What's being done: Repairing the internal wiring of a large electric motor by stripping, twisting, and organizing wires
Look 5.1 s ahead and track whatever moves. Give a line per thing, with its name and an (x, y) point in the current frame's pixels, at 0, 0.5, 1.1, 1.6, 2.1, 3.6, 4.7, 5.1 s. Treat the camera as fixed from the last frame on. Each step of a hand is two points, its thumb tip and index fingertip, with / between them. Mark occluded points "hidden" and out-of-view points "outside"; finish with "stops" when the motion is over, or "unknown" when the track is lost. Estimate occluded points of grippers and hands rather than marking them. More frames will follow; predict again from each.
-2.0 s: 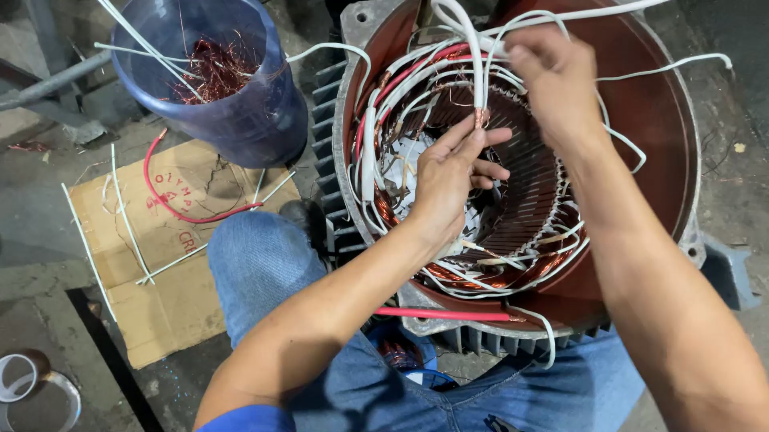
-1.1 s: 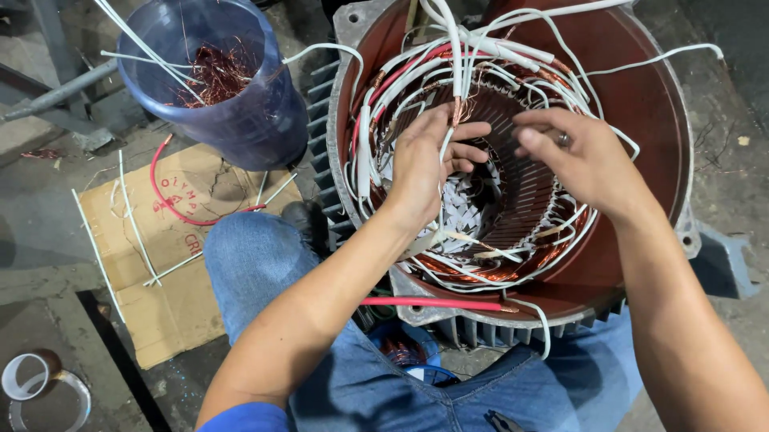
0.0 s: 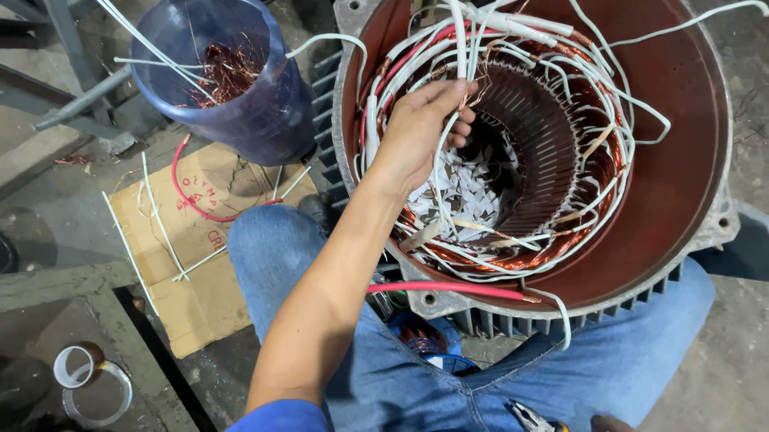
black and yellow pliers: (541, 421) (637, 382) (486, 180) (482, 177) (479, 178) (483, 179) (486, 176) (477, 178)
thick white cable: (459, 24) (445, 18) (462, 32) (461, 39) (463, 41) (464, 43) stops
left hand: (463, 84)/(477, 89) (449, 91)/(471, 87) (469, 93)/(477, 87) stops

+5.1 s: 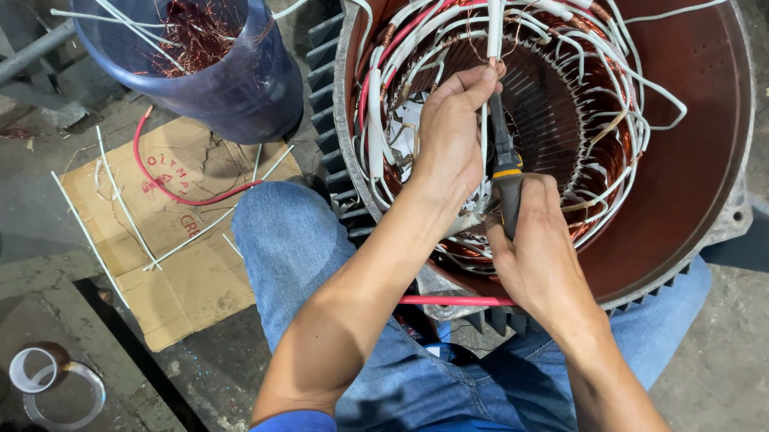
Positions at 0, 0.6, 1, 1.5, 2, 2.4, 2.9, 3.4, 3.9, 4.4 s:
black and yellow pliers: (506, 172) (511, 177) (521, 182) (525, 172) (520, 171) (525, 175) (515, 174) (524, 177) (610, 186) (545, 118)
thick white cable: (494, 18) (497, 21) (500, 21) (501, 22) (498, 23) (499, 22) (499, 25) (505, 10) outside outside
thin white-sleeved wire leads with copper ends: (495, 65) (498, 65) (502, 65) (502, 65) (499, 63) (501, 63) (499, 64) (500, 69) (468, 71) (491, 78)
left hand: (495, 75)/(495, 69) (496, 75)/(495, 67) (497, 75)/(502, 64) (501, 71)/(504, 65) (497, 71)/(502, 65) (498, 71)/(504, 63) (498, 70)/(500, 64) (497, 73)/(510, 66) (454, 76)/(475, 90) (482, 94)/(475, 97)
right hand: (497, 223)/(504, 199) (495, 236)/(510, 218) (518, 238)/(503, 214) (516, 221)/(519, 208) (517, 224)/(519, 211) (506, 230)/(504, 200) (501, 228)/(504, 211) (542, 230)/(515, 204) (595, 240)/(570, 197) (506, 176)/(518, 165)

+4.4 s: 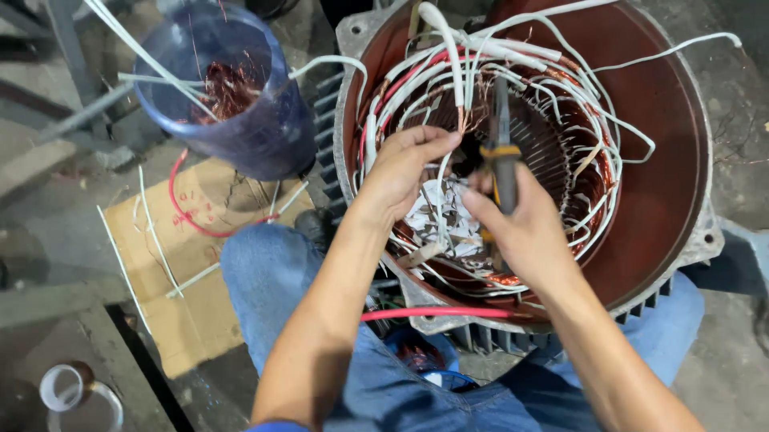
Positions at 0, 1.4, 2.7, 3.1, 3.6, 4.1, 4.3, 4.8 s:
black and yellow pliers: (502, 154) (516, 423) stops
thick white cable: (447, 34) (438, 25) (428, 37) (440, 35) (430, 29) (432, 42) (437, 48) (427, 40)
thin white-sleeved wire leads with copper ends: (464, 124) (471, 112) (458, 123) (481, 121) (468, 121) (465, 130) (460, 129) (473, 125)
left hand: (457, 136)/(453, 139) (482, 88)/(491, 101) (441, 89)/(444, 87) (483, 102)/(490, 113) (464, 102)/(471, 114) (460, 130)/(459, 141) (456, 136)/(461, 147) (448, 117)/(453, 129)
right hand: (474, 202)/(486, 193) (477, 129)/(478, 127) (456, 135)/(461, 126) (499, 132)/(489, 136) (476, 145)/(459, 139) (479, 129)/(473, 119) (462, 124)/(460, 112) (475, 125)/(470, 109)

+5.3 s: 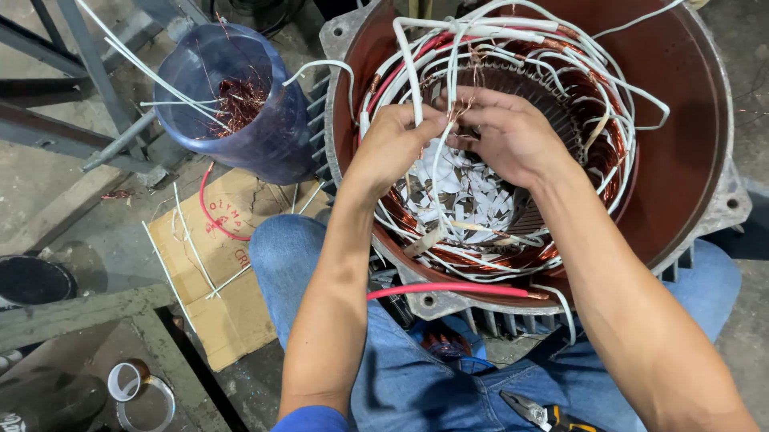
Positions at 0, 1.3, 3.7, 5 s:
thick red cable: (451, 287) (451, 287) hidden (478, 49)
thick white cable: (402, 36) (428, 23) stops
thin white-sleeved wire leads with copper ends: (452, 114) (432, 111) (437, 109) (447, 101)
left hand: (444, 115)/(450, 121) (420, 100)/(422, 112) (425, 110)/(434, 128) (434, 118)/(446, 101)
right hand: (462, 116)/(441, 92) (465, 125)/(453, 112) outside/(764, 69) (453, 105)/(454, 94)

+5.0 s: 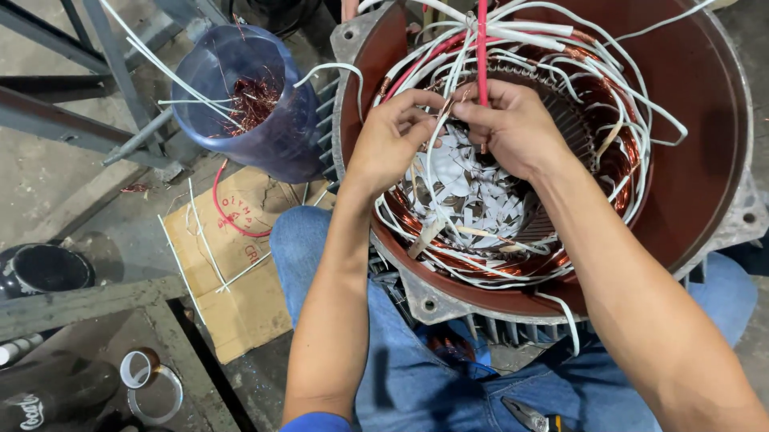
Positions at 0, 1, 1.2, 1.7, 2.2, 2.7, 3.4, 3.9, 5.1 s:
thick red cable: (482, 54) (480, 66) (478, 67) (475, 70) (475, 70) (486, 54) (489, 28) (583, 78) (670, 319)
thin white-sleeved wire leads with copper ends: (447, 106) (444, 104) (445, 108) (445, 104) (442, 105) (442, 103) (449, 86) (449, 100) (460, 104)
left hand: (434, 123)/(446, 105) (441, 112)/(442, 108) (440, 119)/(442, 117) (429, 114)/(443, 108) (433, 106)/(445, 103) (440, 107)/(440, 117) (458, 108)/(451, 79) (474, 131)/(482, 116) (476, 139)/(484, 116)
right hand: (453, 110)/(454, 99) (448, 106)/(451, 99) (449, 103)/(451, 98) (448, 107)/(450, 100) (445, 107)/(450, 103) (468, 77)/(465, 98) (497, 55)/(480, 92) (650, 165)/(665, 167) (682, 383)/(681, 363)

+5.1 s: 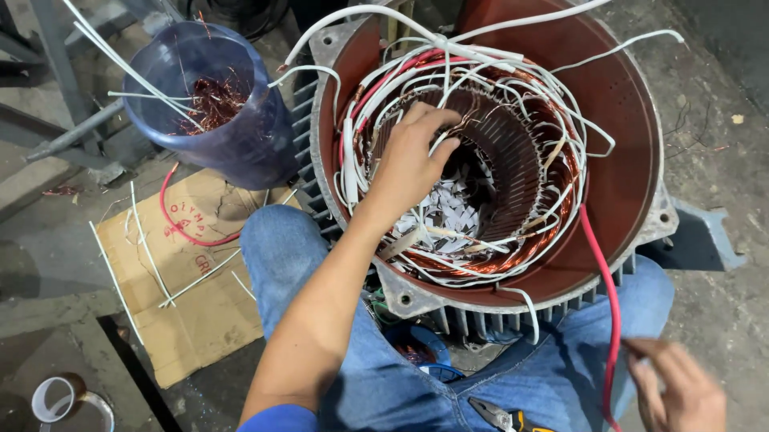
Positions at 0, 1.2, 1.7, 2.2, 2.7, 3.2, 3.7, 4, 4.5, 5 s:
thick red cable: (613, 306) (595, 284) stops
thin white-sleeved wire leads with copper ends: (441, 108) (451, 104) (449, 103) (452, 98) (443, 98) (461, 84) (471, 73) (468, 85) (457, 92) (457, 92)
thin bare copper wire strand: (471, 118) (478, 136) (475, 121) (477, 111) (497, 109) (509, 110) (563, 84) (556, 114) (546, 140) (548, 146)
left hand: (455, 140)/(462, 120) (470, 134)/(466, 143) (460, 131)/(466, 144) (460, 123)/(469, 129) (477, 134)/(471, 117) (487, 116)/(490, 125) (486, 115)/(503, 98) (529, 125)/(538, 102) (524, 131)/(523, 141) (537, 158)/(538, 151)
right hand: (626, 360)/(624, 343) (487, 145)/(483, 131) (483, 112)/(485, 114) (475, 101)/(495, 100) (517, 119)/(504, 98) (526, 102)/(524, 99) (572, 78)/(551, 120) (570, 92)/(578, 109) (560, 128)/(590, 141) (576, 143)/(547, 162)

